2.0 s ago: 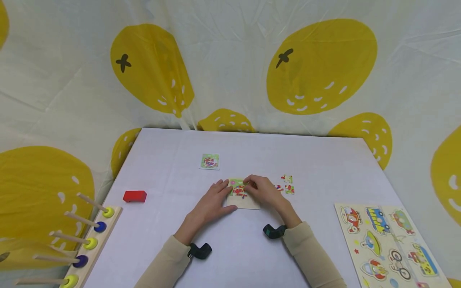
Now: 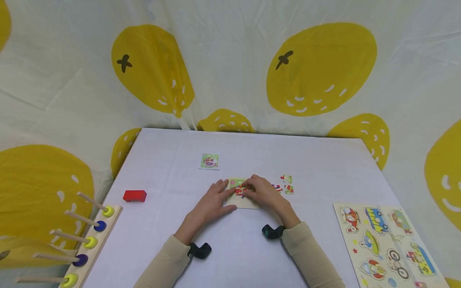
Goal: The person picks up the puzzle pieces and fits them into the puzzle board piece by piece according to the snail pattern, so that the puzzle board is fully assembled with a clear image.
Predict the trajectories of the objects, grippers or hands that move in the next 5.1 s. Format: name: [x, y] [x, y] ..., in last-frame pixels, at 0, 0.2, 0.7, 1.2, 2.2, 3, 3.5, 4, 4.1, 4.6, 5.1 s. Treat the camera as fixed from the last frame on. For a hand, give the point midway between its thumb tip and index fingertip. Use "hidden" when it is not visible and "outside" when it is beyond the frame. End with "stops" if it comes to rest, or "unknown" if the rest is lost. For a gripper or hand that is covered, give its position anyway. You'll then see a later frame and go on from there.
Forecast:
green puzzle piece with red tab: [286, 178] [286, 178] [286, 178] [286, 178] [287, 178] [287, 177] [280, 175] [269, 178] [268, 179] [257, 185] [251, 189]
right hand: [247, 191] [248, 190] [262, 182] [279, 175] [296, 177] [298, 176] [291, 174] [280, 177] [277, 178] [267, 183] [260, 187]

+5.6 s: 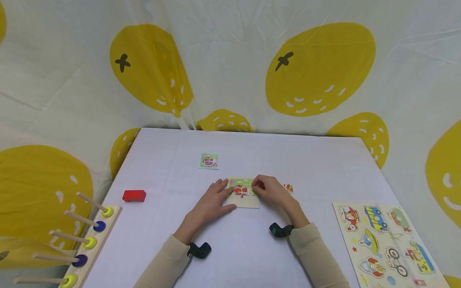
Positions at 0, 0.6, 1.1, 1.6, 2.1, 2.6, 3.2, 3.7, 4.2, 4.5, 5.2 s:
mostly green corner puzzle piece: [265, 188] [265, 188] [265, 188] [265, 188] [265, 188] [265, 187] [264, 187] [264, 188] [259, 185] [253, 185] [240, 192]
right hand: [257, 189] [255, 192] [255, 193] [256, 191] [266, 188] [269, 187] [269, 186] [269, 185] [265, 183] [259, 183] [246, 189]

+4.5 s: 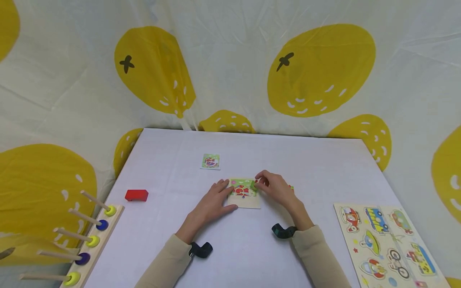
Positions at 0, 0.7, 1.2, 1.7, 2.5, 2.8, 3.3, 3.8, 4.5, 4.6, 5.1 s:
mostly green corner puzzle piece: [254, 186] [241, 192] [237, 198] stops
right hand: [260, 183] [248, 189] [243, 194] [241, 197] [241, 200] [240, 200] [239, 199] [250, 190] [269, 185] [272, 185] [281, 187]

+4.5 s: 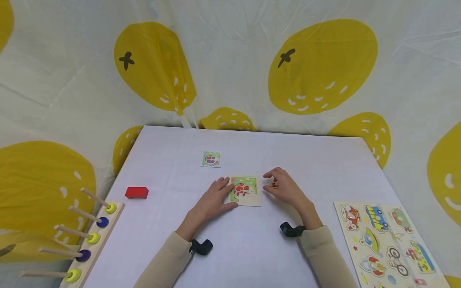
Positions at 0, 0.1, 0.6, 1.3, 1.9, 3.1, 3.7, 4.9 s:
purple and red striped puzzle piece: [275, 185] [275, 185] [277, 186] [277, 184] [271, 184] [243, 194] stops
right hand: [269, 183] [272, 184] [282, 185] [281, 187] [278, 184] [252, 195] [250, 197] [263, 187]

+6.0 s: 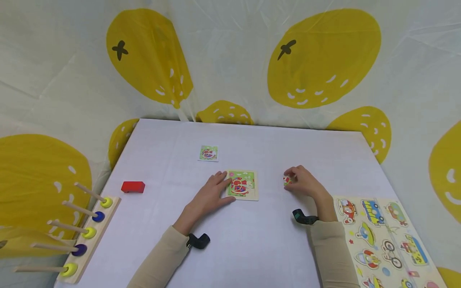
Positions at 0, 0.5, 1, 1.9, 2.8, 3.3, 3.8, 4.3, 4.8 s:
green and red corner puzzle piece: [287, 181] [288, 180] [286, 179] [272, 178] [256, 185] [252, 190] stops
right hand: [290, 182] [292, 181] [293, 176] [279, 175] [262, 183] [257, 188] stops

